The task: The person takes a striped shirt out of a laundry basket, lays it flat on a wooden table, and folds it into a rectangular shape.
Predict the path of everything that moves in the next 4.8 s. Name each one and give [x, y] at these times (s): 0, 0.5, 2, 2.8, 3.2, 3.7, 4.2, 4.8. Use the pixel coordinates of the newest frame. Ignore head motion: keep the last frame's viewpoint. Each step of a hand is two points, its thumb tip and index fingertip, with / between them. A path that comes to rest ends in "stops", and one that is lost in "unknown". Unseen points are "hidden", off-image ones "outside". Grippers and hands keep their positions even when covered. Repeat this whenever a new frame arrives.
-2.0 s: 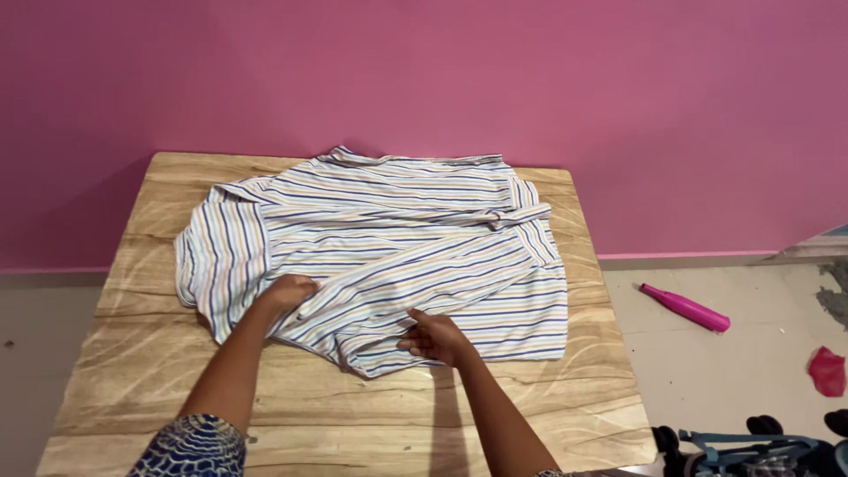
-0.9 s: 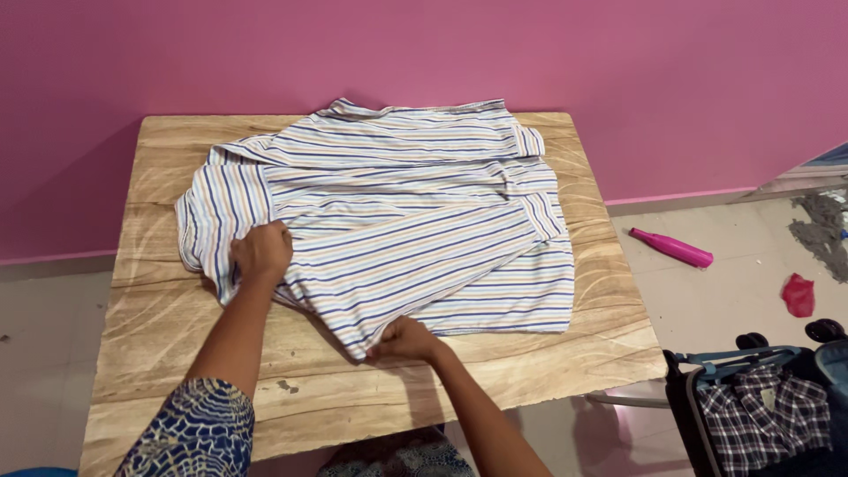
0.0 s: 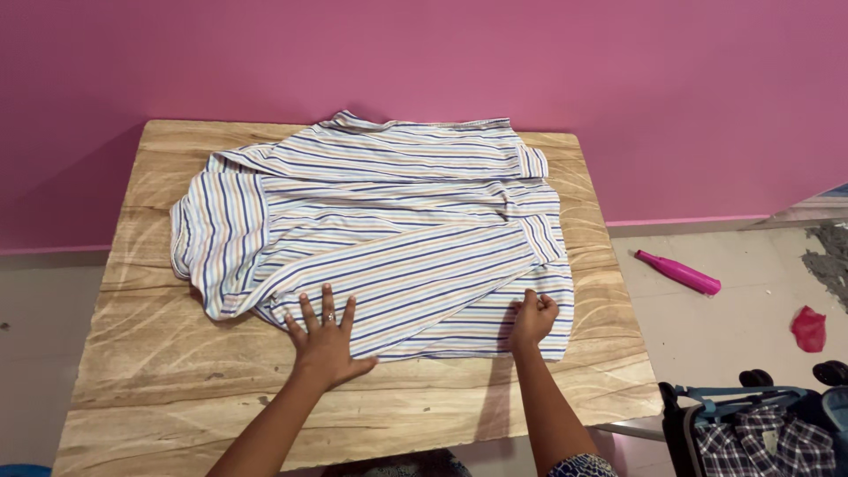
left hand: [378, 365]/[350, 297] [346, 348]/[359, 322] [336, 344]/[329, 315] [242, 310]/[248, 304] [234, 271]/[233, 255] [266, 271]/[268, 242] [256, 250]/[251, 237] [306, 283]/[270, 260]
right hand: [530, 291]/[540, 293] [533, 254]/[530, 265] [525, 284]/[569, 278] [337, 330]/[339, 285] [328, 318]/[334, 274] [315, 287]/[322, 248] [295, 341]/[299, 341] [368, 285]/[381, 252]

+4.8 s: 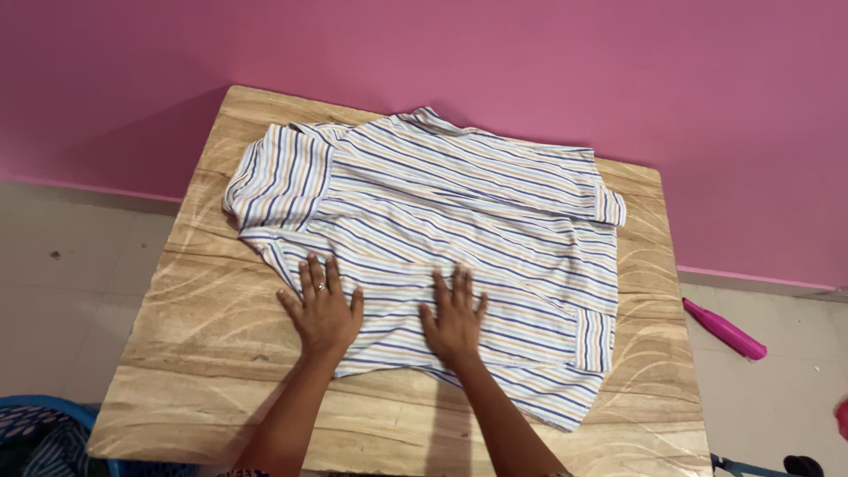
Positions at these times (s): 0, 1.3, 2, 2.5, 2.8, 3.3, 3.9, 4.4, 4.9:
left hand: [358, 287]/[325, 258] [373, 372]/[392, 325] [373, 344]/[394, 324] [364, 349]/[377, 324] [368, 349]/[370, 330] [359, 359]/[369, 331] [374, 370]/[388, 359] [380, 377]/[374, 375] [368, 371]/[381, 358]
right hand: [421, 301]/[440, 268] [535, 330]/[555, 297] [474, 392]/[471, 372] [498, 403]/[502, 393] [547, 406]/[547, 402] [583, 419]/[585, 413] [481, 394]/[486, 390] [501, 404]/[503, 402] [533, 371]/[538, 366]

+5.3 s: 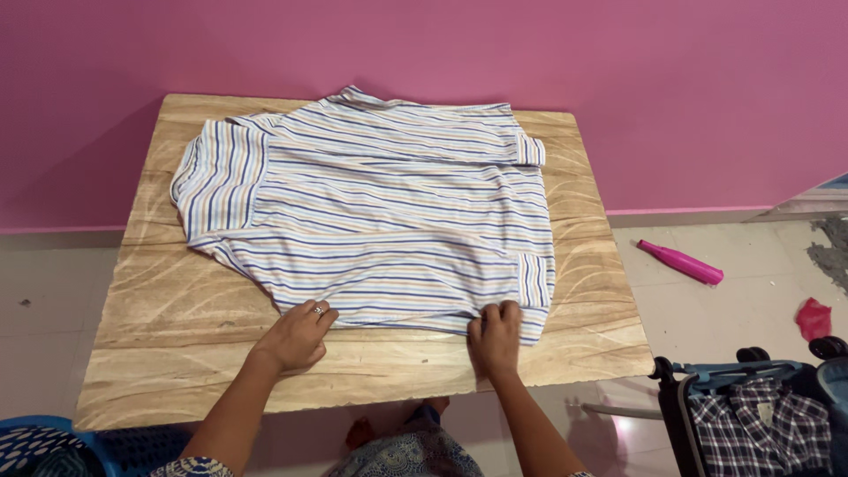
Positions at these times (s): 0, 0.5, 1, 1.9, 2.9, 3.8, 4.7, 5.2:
left hand: [316, 339]/[333, 312] [313, 355]/[322, 335] [312, 371]/[318, 344] [298, 366]/[321, 327] [306, 246]/[304, 248] [352, 275]/[341, 241] [335, 247]/[336, 244] [341, 240]/[335, 239]
right hand: [477, 317]/[483, 314] [481, 316]/[505, 285] [493, 268]/[504, 264] [512, 338]/[499, 303] [541, 279]/[544, 278] [481, 266]/[496, 241] [518, 247]/[521, 251] [518, 250]/[533, 269]

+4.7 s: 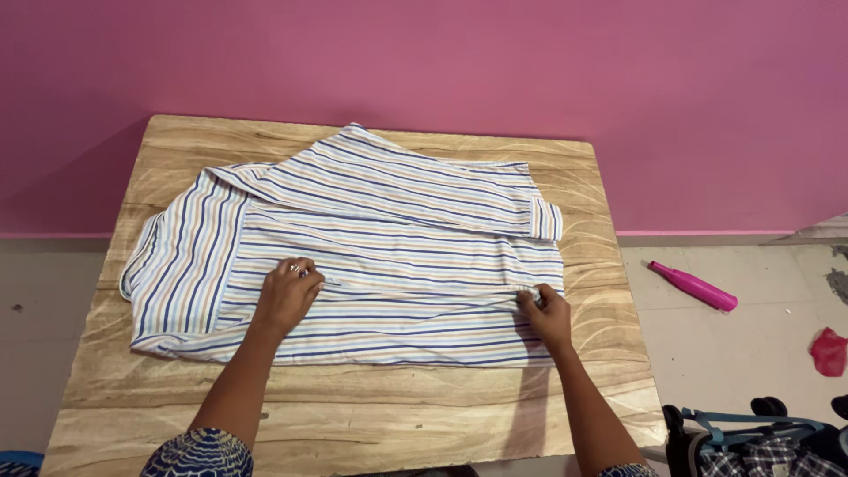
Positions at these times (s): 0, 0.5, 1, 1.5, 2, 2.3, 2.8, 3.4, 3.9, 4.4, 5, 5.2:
white striped shirt: [348, 261] [344, 262] [342, 255] [345, 252] [355, 265] [355, 267] [356, 255] [352, 241] [350, 242] [348, 237] [349, 226] [352, 230]
left hand: [318, 287]/[318, 283] [325, 279]/[318, 277] [325, 276]/[322, 273] [316, 274]/[289, 262] [310, 269]/[301, 271] [314, 275]/[305, 250] [326, 277]/[310, 230] [318, 177]/[315, 165] [368, 142]/[391, 118] [347, 123]/[344, 125] [362, 117]/[352, 102] [359, 122]/[355, 113]
right hand: [521, 292]/[524, 295] [521, 293]/[535, 314] [528, 310]/[539, 314] [534, 301]/[548, 294] [533, 309]/[543, 311] [520, 305]/[530, 289] [477, 268]/[500, 243] [508, 198]/[512, 194] [512, 202]/[521, 188] [518, 179]/[517, 153] [532, 159]/[536, 159] [525, 186]/[537, 175]

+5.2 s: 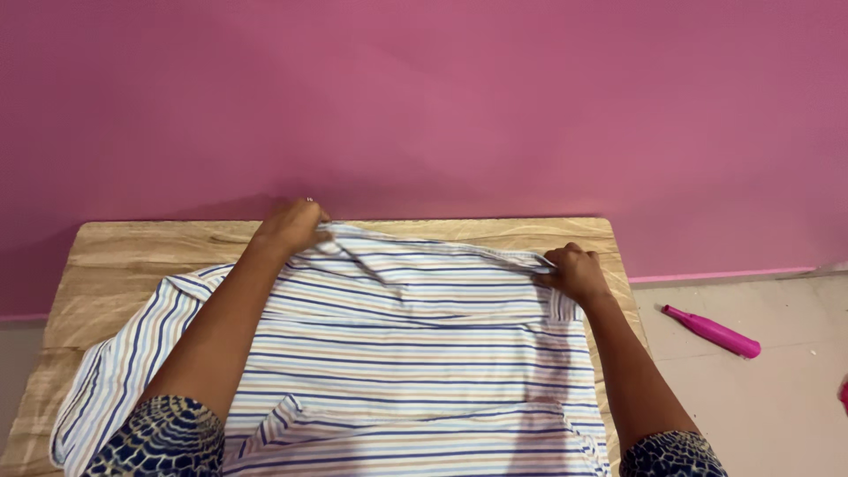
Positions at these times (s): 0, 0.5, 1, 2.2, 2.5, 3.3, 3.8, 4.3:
white striped shirt: [334, 363] [346, 396] [342, 412] [335, 401] [347, 384] [347, 378] [337, 381] [346, 370]
left hand: [332, 232]/[327, 219] [310, 327]/[317, 323] [312, 409]/[321, 408] [360, 384]/[336, 340] [334, 349]/[306, 319] [225, 282]/[226, 292] [275, 299]/[254, 273] [217, 316]/[211, 310]
right hand: [534, 280]/[546, 264] [560, 320]/[557, 312] [561, 370]/[553, 368] [517, 353]/[554, 328] [413, 342]/[432, 308] [409, 343]/[430, 309] [408, 345]/[429, 311] [409, 327]/[429, 291]

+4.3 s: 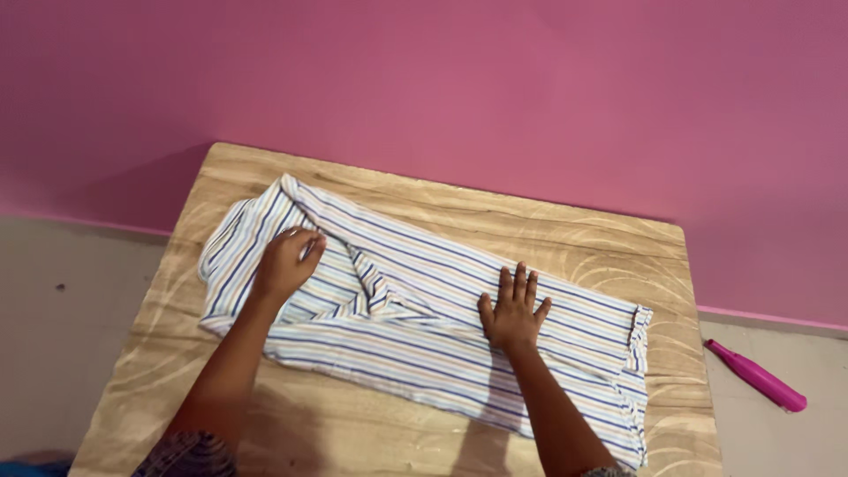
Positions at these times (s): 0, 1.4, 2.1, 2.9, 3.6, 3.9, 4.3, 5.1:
white striped shirt: [420, 318] [417, 329] [420, 325] [403, 313] [399, 317] [386, 309] [400, 311] [362, 302]
left hand: [323, 242]/[317, 237] [350, 330]/[344, 290] [273, 312]/[263, 285] [379, 315]/[376, 285] [383, 320]/[376, 287] [409, 329]/[398, 300] [411, 328]/[398, 302] [416, 330]/[407, 305]
right hand: [482, 294]/[506, 267] [360, 335]/[373, 294] [358, 333]/[372, 291] [546, 353]/[571, 326] [600, 356]/[653, 377] [589, 355]/[603, 375] [594, 343]/[620, 345] [534, 325]/[540, 312]

